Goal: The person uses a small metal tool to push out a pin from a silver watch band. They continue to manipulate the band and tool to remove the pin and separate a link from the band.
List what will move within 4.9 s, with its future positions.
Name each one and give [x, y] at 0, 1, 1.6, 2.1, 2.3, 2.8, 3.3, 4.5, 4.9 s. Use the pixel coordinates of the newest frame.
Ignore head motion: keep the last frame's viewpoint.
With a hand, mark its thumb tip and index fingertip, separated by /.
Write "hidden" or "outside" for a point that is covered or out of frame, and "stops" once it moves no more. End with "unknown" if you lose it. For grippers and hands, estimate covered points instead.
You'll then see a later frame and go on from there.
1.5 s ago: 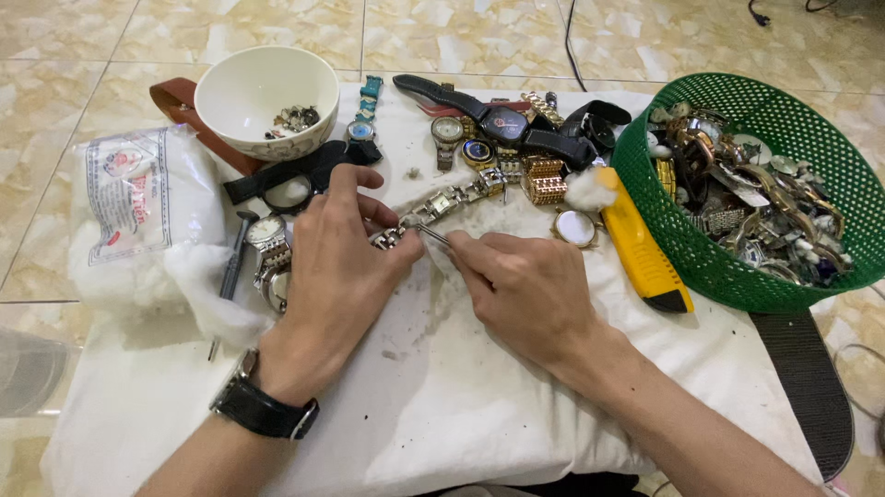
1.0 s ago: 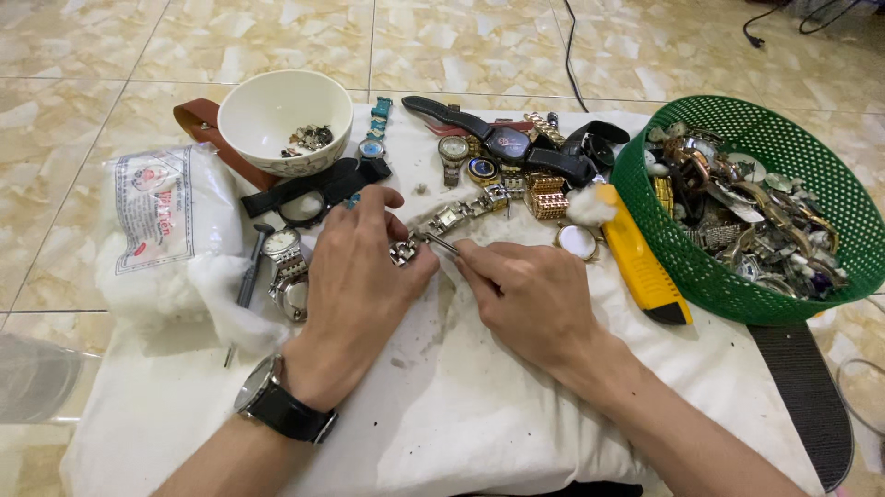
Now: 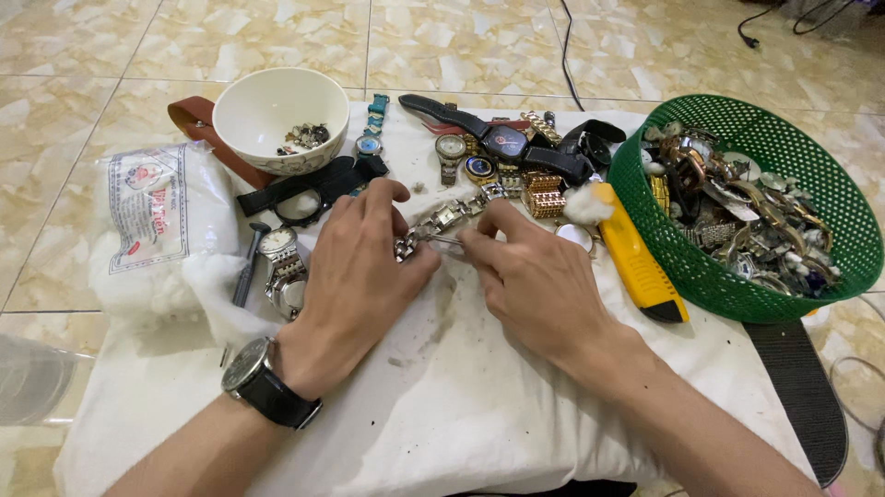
metal tweezers: [448, 240] [463, 235] [452, 234] [451, 238] [453, 237] [460, 222] [447, 238] [458, 238] [451, 248]
left hand: [426, 249]/[404, 203] [421, 250]/[397, 191] [421, 251]/[397, 198] [417, 252]/[393, 198] [419, 250]/[395, 197] [409, 258]/[383, 194] [408, 258]/[383, 197] [404, 260]/[385, 205] [403, 260]/[386, 204]
right hand: [482, 261]/[466, 248] [486, 241]/[467, 229] [488, 244]/[461, 231] [482, 247]/[458, 241] [477, 246]/[456, 238] [485, 232]/[467, 226] [468, 246]/[452, 242] [480, 245]/[466, 241] [479, 259]/[461, 254]

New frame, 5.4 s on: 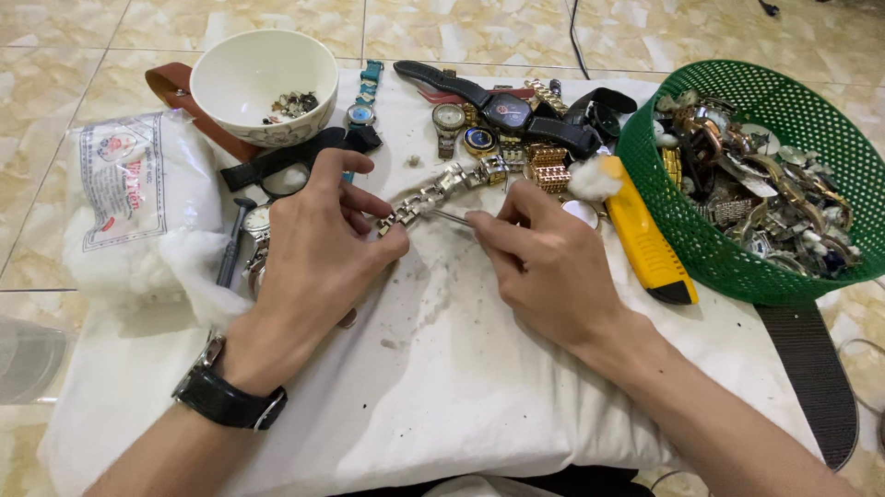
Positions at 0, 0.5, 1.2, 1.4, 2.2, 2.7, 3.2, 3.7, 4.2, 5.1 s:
metal tweezers: [455, 218] [445, 205] [424, 225] [419, 231] [435, 233] [441, 226] [434, 225] [432, 230] [426, 226] [422, 233]
right hand: [482, 227]/[467, 224] [469, 214]/[454, 210] [446, 236]/[431, 230] [433, 245]/[424, 237] [461, 244]/[445, 234] [462, 239]/[449, 225] [445, 242]/[441, 232] [455, 242]/[441, 235] [446, 237]/[429, 226] [448, 242]/[431, 234]

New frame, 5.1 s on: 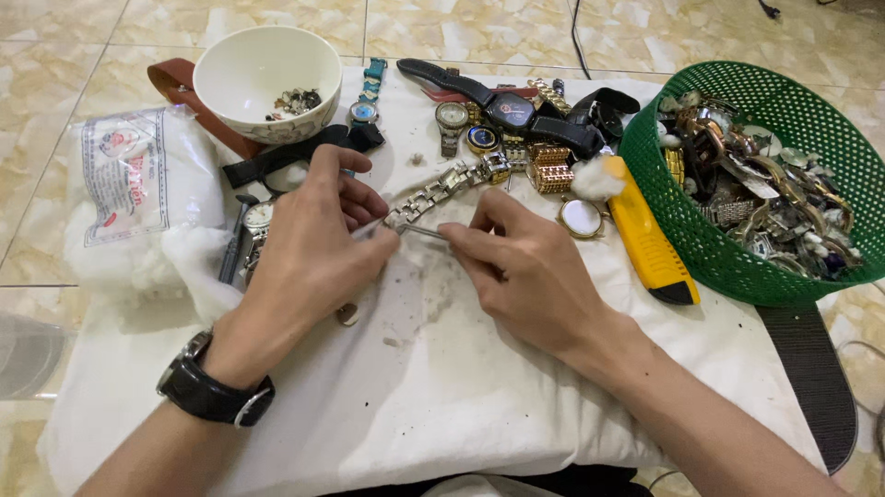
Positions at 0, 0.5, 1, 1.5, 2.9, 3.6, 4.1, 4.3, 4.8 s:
metal tweezers: [427, 232] [430, 232] [428, 225] [433, 216] [432, 237] [451, 222] stops
left hand: [382, 238]/[372, 177] [349, 228]/[370, 176] [350, 228]/[368, 179] [363, 229]/[359, 164] [382, 212]/[368, 169] [400, 236]/[380, 168] [416, 227]/[383, 170] [405, 230]/[380, 174] [400, 240]/[379, 178]
right hand: [452, 242]/[435, 233] [450, 243]/[435, 236] [448, 240]/[435, 226] [456, 227]/[442, 221] [448, 256]/[440, 242] [472, 233]/[461, 232] [474, 237]/[464, 222] [479, 234]/[466, 216] [480, 235]/[469, 223]

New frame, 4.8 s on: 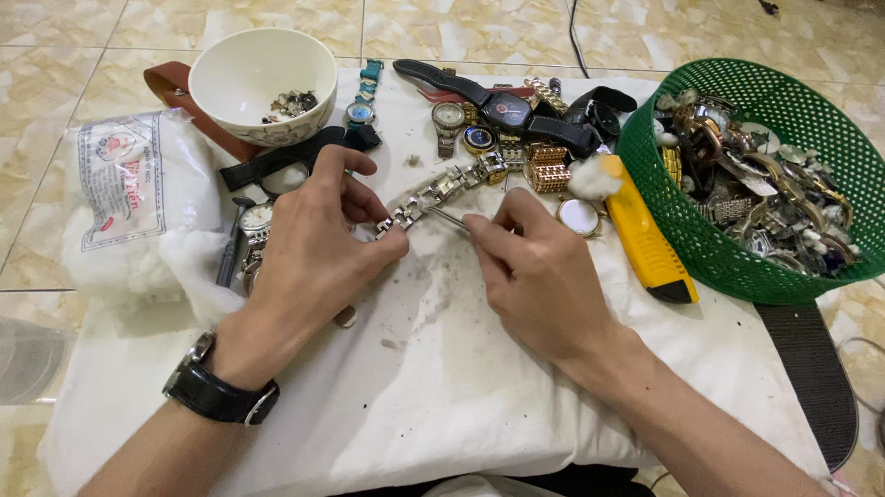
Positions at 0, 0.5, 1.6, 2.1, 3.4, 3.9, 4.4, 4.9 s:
right hand: [475, 234]/[464, 221] [476, 233]/[464, 215] [455, 233]/[441, 225] [458, 234]/[448, 231] [444, 236]/[438, 227] [468, 239]/[457, 228] [465, 245]/[455, 239] [466, 216]/[454, 211]

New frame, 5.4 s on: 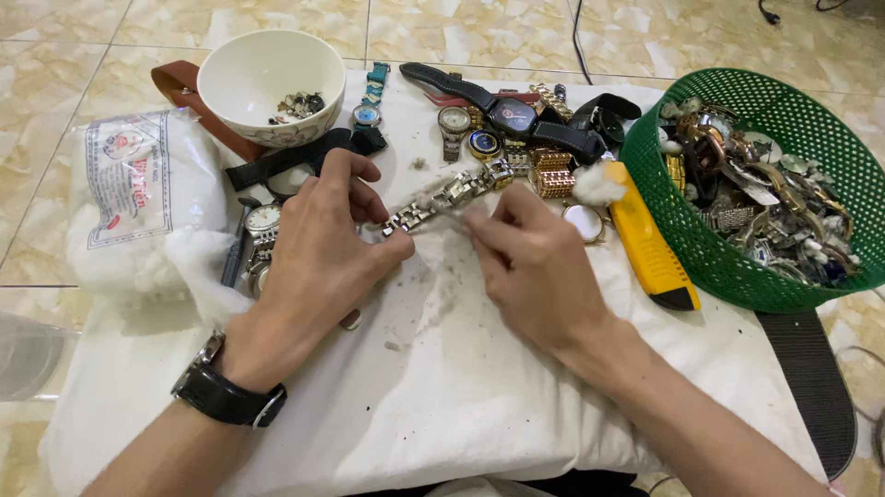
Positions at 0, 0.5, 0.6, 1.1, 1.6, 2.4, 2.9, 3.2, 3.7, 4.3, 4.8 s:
small cotton wad: hidden [417, 202] [417, 204] [416, 212] [418, 208] [421, 202] [416, 203] [412, 204] [399, 193] [411, 199] [408, 197]
left hand: [400, 244]/[376, 185] [415, 233]/[390, 180] [410, 234]/[386, 183] [413, 231]/[387, 181] [411, 231]/[384, 182] [417, 227]/[385, 179] [405, 209]/[392, 166] [398, 206]/[389, 170] [387, 201]/[375, 165] [402, 204]/[381, 173] [399, 198]/[376, 176]
right hand: [467, 227]/[462, 223] [466, 229]/[455, 217] [476, 223]/[463, 215] [467, 233]/[456, 225] [464, 229]/[456, 221] [473, 228]/[460, 216] [468, 230]/[455, 217] [466, 232]/[456, 217] [476, 224]/[469, 204] [469, 226]/[458, 215] [471, 225]/[463, 210]

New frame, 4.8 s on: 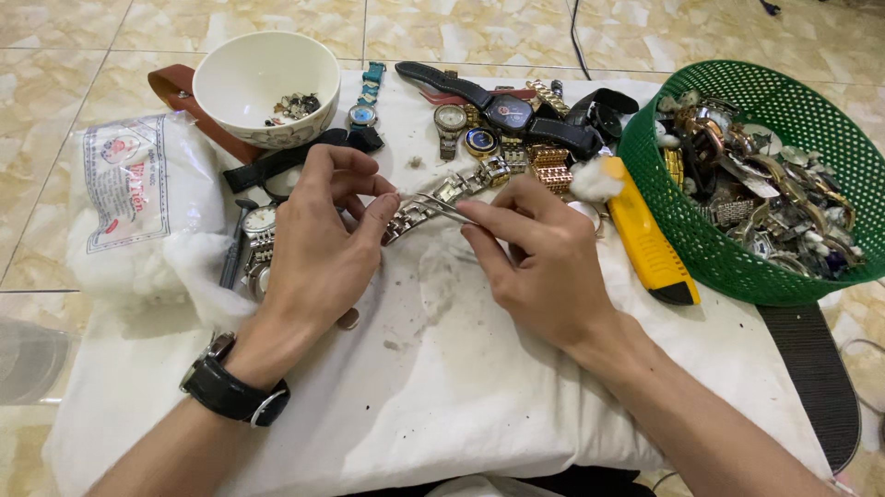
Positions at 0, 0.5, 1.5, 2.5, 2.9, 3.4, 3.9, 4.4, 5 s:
metal tweezers: [448, 208] [445, 210] [442, 214] [454, 205] [464, 195] [473, 181] [513, 140] [456, 200] [463, 192]
small cotton wad: [402, 196] [407, 198] [410, 206] [407, 193] [415, 187] [419, 179] [466, 128] [428, 195] [422, 184]
left hand: [394, 197]/[370, 175] [400, 203]/[377, 181] [399, 208]/[375, 186] [390, 203]/[363, 188] [389, 204]/[362, 189] [378, 196]/[364, 191] [328, 203]/[347, 186] [425, 207]/[402, 139] [407, 226]/[413, 149]
right hand: [466, 222]/[458, 207] [467, 220]/[455, 212] [463, 226]/[452, 214] [463, 214]/[455, 197] [481, 204]/[475, 196] [487, 194]/[484, 183] [526, 165]/[525, 145] [473, 216]/[463, 198] [479, 209]/[472, 192]

